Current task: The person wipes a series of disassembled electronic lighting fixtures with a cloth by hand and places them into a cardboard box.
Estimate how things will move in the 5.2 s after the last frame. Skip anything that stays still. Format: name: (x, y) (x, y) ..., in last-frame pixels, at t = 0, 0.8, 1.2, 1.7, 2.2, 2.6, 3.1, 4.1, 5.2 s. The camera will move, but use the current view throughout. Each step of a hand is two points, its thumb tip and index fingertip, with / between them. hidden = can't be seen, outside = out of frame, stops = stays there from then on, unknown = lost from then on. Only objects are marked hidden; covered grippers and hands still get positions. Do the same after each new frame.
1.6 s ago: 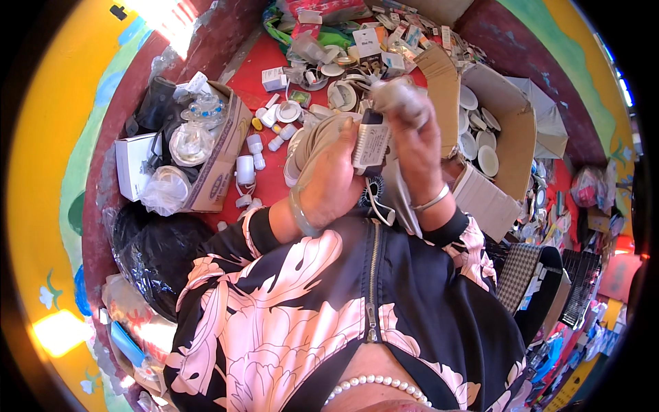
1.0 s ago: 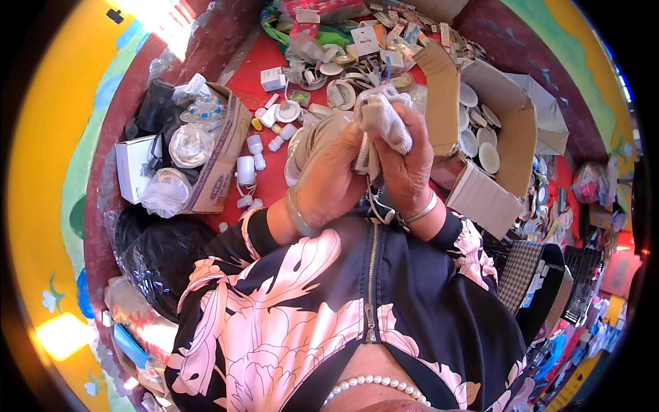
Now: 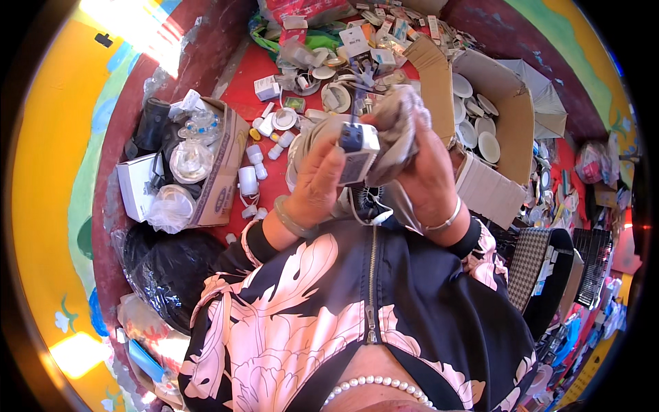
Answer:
beige wiping cloth: (396, 129) (391, 144) (389, 145) (386, 130) (391, 138) (402, 104) (336, 152) (379, 136) (385, 137)
small white LED driver with wires: (357, 150) (359, 162) (359, 156) (360, 142) (357, 148) (330, 141) (326, 124) (340, 129) (349, 140)
left hand: (333, 149)/(359, 130) (350, 179)/(363, 154) (349, 168)/(362, 144) (362, 159)/(361, 127) (346, 145)/(359, 125) (309, 105)/(336, 114) (300, 102)/(335, 110) (315, 98)/(321, 113) (327, 108)/(343, 119)
right hand: (417, 111)/(387, 104) (389, 157)/(372, 131) (387, 149)/(374, 138) (384, 140)/(374, 126) (396, 134)/(386, 122) (402, 108)/(410, 84) (347, 167)/(337, 143) (377, 145)/(369, 125) (385, 141)/(378, 124)

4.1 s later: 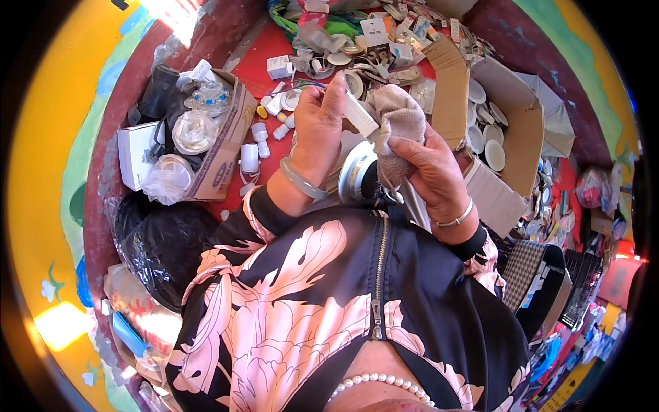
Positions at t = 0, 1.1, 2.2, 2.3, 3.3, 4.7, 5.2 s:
beige wiping cloth: (397, 126) (401, 128) (400, 131) (400, 130) (384, 111) (351, 157) (365, 152)
small white LED driver with wires: (357, 113) (365, 125) (367, 130) (368, 128) (366, 150) (354, 126) (355, 129)
left hand: (337, 78)/(340, 95) (347, 91)/(362, 104) (348, 97)/(350, 102) (342, 95)/(352, 101) (362, 103)/(382, 109) (345, 103)/(374, 113) (344, 94)/(375, 110)
right hand: (395, 134)/(388, 114) (401, 132)/(396, 114) (389, 158)/(385, 123) (394, 156)/(387, 124) (373, 135)/(387, 122) (388, 152)/(379, 140) (404, 144)/(389, 132)

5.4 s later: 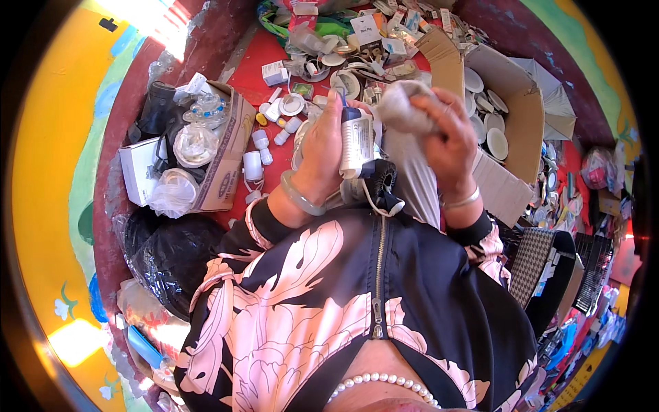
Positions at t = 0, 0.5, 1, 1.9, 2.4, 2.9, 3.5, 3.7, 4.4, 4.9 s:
beige wiping cloth: (404, 108) (467, 117) (422, 172) (518, 94) (412, 19) (413, 17) (463, 30) (497, 55) (440, 28) (430, 24)
white downlight with black finned heatsink: (375, 182) (375, 182) (372, 174) (411, 90) (417, 5) outside (425, 8) (426, 4) outside outside
small white LED driver with wires: (356, 142) (339, 121) (388, 110) hidden hidden hidden hidden hidden hidden hidden
left hand: (332, 95)/(363, 108) (310, 96)/(335, 99) (352, 147)/(346, 144) (364, 68)/(376, 72) (366, 2)/(396, 19) (364, 3)/(396, 21) (393, 20)/(399, 26) (382, 14)/(393, 21) (379, 12)/(389, 19) (355, 7)/(376, 12)
right hand: (419, 130)/(406, 107) (492, 119)/(488, 106) (427, 155)/(423, 158) (543, 116)/(535, 86) (415, 29)/(421, 20) (417, 22)/(422, 22) (485, 35)/(478, 25) (524, 56)/(514, 39) (444, 32)/(437, 14) (424, 30)/(421, 17)

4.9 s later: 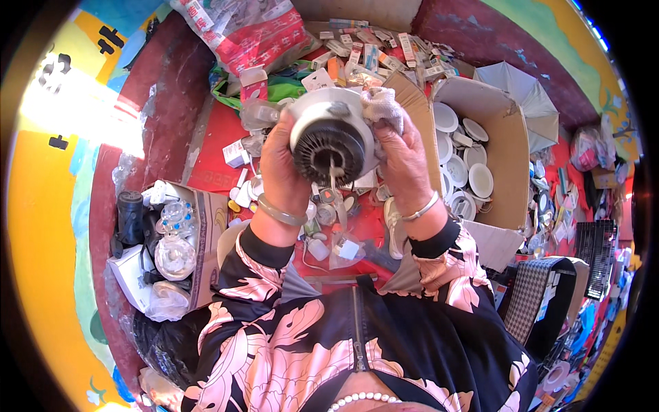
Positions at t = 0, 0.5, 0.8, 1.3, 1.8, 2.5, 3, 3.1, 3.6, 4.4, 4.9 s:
beige wiping cloth: (383, 109) (355, 145) (399, 105) (388, 104) (372, 121) (359, 124) (384, 115) (401, 103) (398, 107) (390, 134) (381, 112)
white downlight with black finned heatsink: (331, 138) (309, 108) (338, 133) (335, 133) (319, 118) (317, 116) (330, 120) (341, 125) (351, 147) (329, 104) (331, 103)
left hand: (284, 112)/(313, 106) (258, 106)/(283, 90) (287, 108)/(314, 104) (293, 113)/(316, 104) (277, 115)/(298, 100) (275, 115)/(297, 101) (284, 117)/(310, 103) (288, 114)/(316, 101) (310, 115)/(331, 116) (276, 108)/(302, 101) (300, 111)/(331, 94)
right hand: (376, 125)/(372, 99) (347, 147)/(340, 127) (386, 118)/(384, 95) (382, 116)/(374, 103) (361, 135)/(363, 108) (349, 138)/(353, 112) (374, 124)/(374, 104) (388, 113)/(386, 95) (391, 122)/(394, 84) (369, 139)/(370, 119) (352, 162)/(340, 136)

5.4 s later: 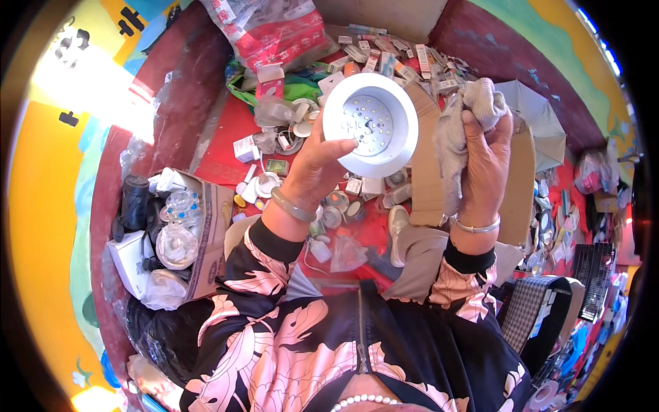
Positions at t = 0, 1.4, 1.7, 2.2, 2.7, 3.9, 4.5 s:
beige wiping cloth: (468, 118) (421, 123) (404, 133) (348, 162) (414, 147) (396, 188) (393, 193)
white downlight with black finned heatsink: (370, 124) (392, 144) (362, 114) (346, 99) (350, 108) (388, 135) (341, 105)
left hand: (354, 141)/(357, 98) (370, 153)/(381, 118) (336, 130)/(348, 100) (322, 132)/(326, 95) (336, 135)/(328, 88) (388, 176)/(359, 100) (292, 104)/(314, 85)
right hand: (469, 114)/(479, 92) (444, 129)/(437, 106) (424, 136)/(413, 115) (374, 173)/(359, 154) (433, 141)/(421, 127) (401, 138)/(402, 131) (393, 128)/(379, 128)

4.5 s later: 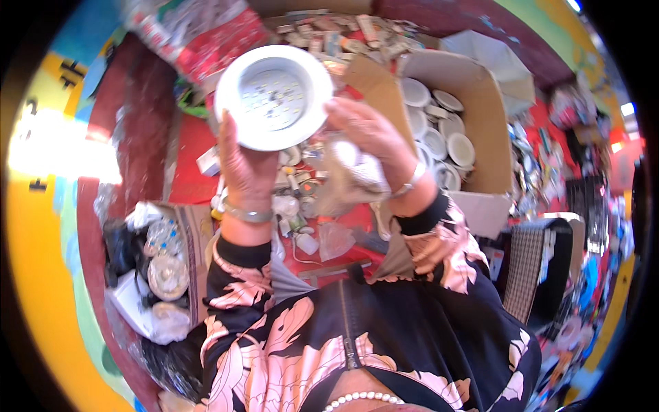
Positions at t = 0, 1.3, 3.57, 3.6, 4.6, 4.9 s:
beige wiping cloth: (350, 173) (489, 181) (399, 139) (384, 148) (360, 139) (366, 141)
white downlight with black finned heatsink: (274, 98) (465, 151) hidden hidden hidden hidden
left hand: (221, 113)/(243, 85) (265, 102)/(296, 94) (177, 120)/(186, 126) (183, 118)/(192, 123) (293, 155)/(294, 152) (284, 154)/(277, 149)
right hand: (331, 106)/(319, 110) (481, 153)/(476, 153) (398, 94)/(389, 97) (384, 99)/(373, 101) (369, 113)/(356, 109) (379, 108)/(364, 107)

